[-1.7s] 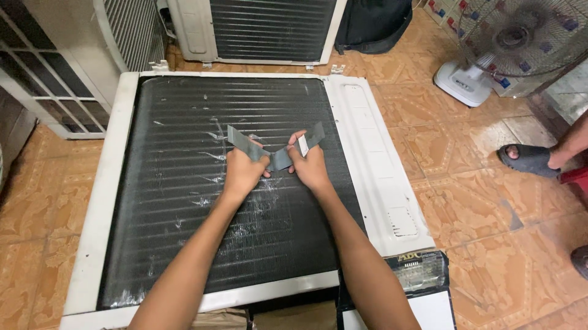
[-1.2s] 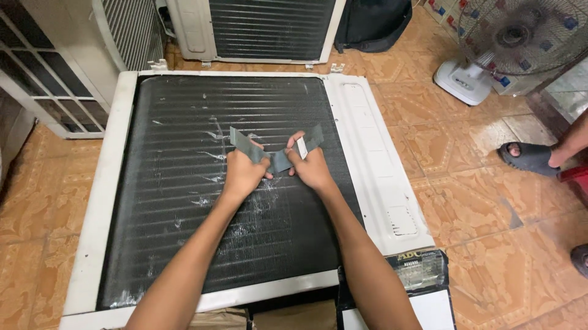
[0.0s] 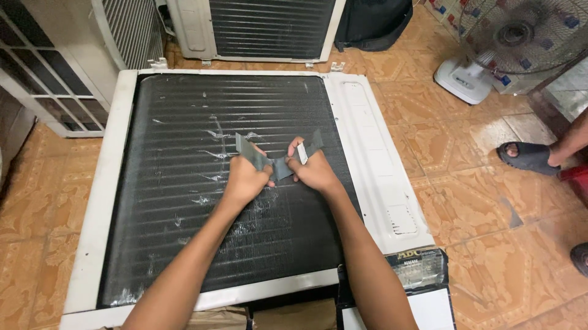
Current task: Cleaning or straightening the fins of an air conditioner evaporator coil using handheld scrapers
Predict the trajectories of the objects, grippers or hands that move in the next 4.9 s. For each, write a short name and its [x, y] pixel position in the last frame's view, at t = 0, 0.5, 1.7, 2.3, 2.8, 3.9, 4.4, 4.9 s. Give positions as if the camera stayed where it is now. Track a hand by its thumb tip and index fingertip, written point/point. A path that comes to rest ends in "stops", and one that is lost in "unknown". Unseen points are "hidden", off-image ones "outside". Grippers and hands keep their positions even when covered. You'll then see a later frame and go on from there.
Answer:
plain gray metal scraper blade: [253, 154] [255, 157] [262, 174] [241, 153] [241, 152] [242, 151] [239, 150] [216, 140]
gray scraper blade with white band: [300, 155] [300, 159] [302, 184] [301, 165] [296, 164] [296, 158] [291, 162] [297, 151]
left hand: [271, 167]/[271, 163] [271, 170]/[271, 164] [279, 193]/[275, 190] [260, 163]/[260, 155] [260, 163]/[261, 155] [259, 163]/[263, 156] [254, 160]/[256, 159] [219, 132]/[233, 138]
right hand: [288, 160]/[287, 156] [290, 165]/[288, 160] [297, 204]/[291, 195] [290, 171]/[285, 160] [287, 172]/[284, 162] [285, 163]/[283, 155] [274, 162]/[274, 159] [299, 142]/[288, 137]

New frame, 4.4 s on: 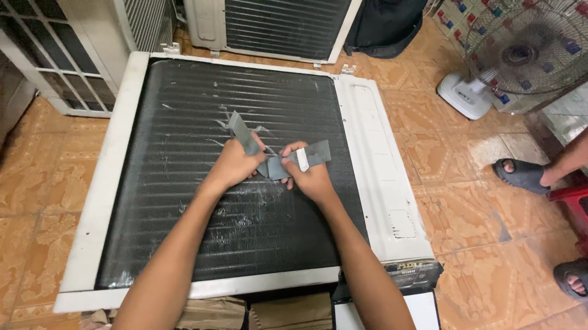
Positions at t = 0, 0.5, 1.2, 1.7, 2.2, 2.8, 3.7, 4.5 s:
plain gray metal scraper blade: [249, 143] [228, 132] [235, 135] [248, 143] stops
gray scraper blade with white band: [300, 159] [308, 150] [308, 148] [313, 153] [300, 148] [299, 153] stops
left hand: [263, 155]/[265, 154] [232, 124]/[245, 131] [242, 129]/[244, 129] [258, 148]/[258, 136] [258, 147]/[258, 138] [254, 146]/[256, 137] [255, 145]/[256, 139] [258, 147]/[258, 141]
right hand: [283, 159]/[284, 155] [311, 140]/[299, 135] [310, 138]/[309, 138] [320, 136]/[316, 139] [285, 154]/[290, 147] [286, 161]/[288, 149] stops

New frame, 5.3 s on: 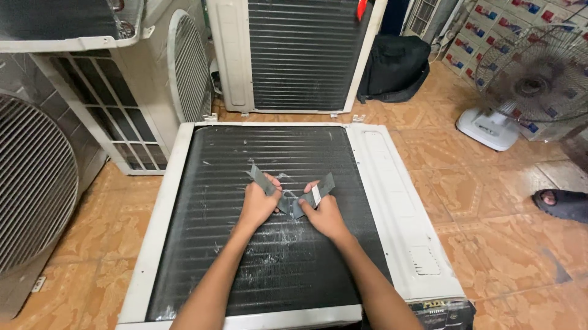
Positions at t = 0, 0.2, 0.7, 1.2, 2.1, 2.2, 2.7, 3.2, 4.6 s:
plain gray metal scraper blade: [269, 188] [269, 187] [269, 187] [269, 190] [274, 194] [275, 194] [283, 199] [282, 196] [293, 199]
left hand: [280, 190]/[280, 187] [279, 191]/[280, 186] [279, 190]/[280, 187] [279, 191]/[282, 187] [279, 187]/[288, 188] [280, 188]/[288, 190] [289, 209]/[290, 198] [290, 210]/[289, 199] [296, 210]/[300, 198]

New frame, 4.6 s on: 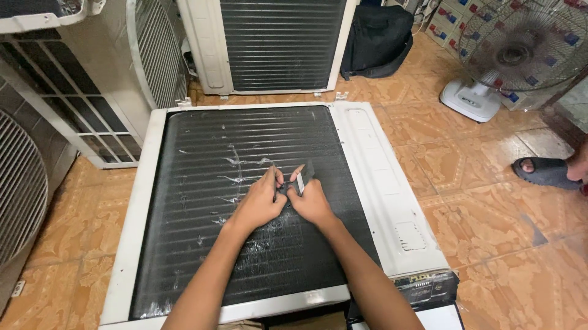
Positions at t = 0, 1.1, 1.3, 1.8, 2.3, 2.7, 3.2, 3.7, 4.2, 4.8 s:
plain gray metal scraper blade: [275, 183] [275, 185] [272, 183] [261, 176] [270, 181] [270, 181] [268, 180] [266, 180] [261, 177] [243, 169]
left hand: [279, 195]/[282, 182] [279, 192]/[284, 182] [277, 190]/[280, 183] [273, 182]/[276, 183] [278, 186]/[276, 184] [277, 184]/[276, 183] [277, 185]/[275, 181] [275, 183]/[274, 181] [277, 183]/[275, 180] [256, 168]/[252, 166]
right hand: [286, 179]/[290, 181] [288, 187]/[288, 184] [289, 193]/[287, 186] [293, 182]/[295, 179] [291, 180]/[293, 180] [285, 176]/[291, 182] [294, 185]/[295, 184] [286, 176]/[295, 180] [288, 181]/[290, 180] [295, 187]/[296, 179]

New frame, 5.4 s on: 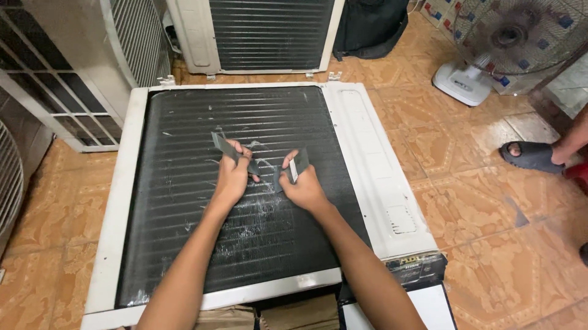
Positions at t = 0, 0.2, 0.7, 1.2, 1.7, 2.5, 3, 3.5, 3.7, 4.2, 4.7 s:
right hand: [283, 173]/[285, 166] [282, 173]/[282, 169] [285, 172]/[287, 165] [283, 172]/[285, 167] [287, 171]/[289, 165] [279, 168]/[284, 168] [285, 172]/[288, 168] [268, 166]/[286, 167] [278, 164]/[285, 169] stops

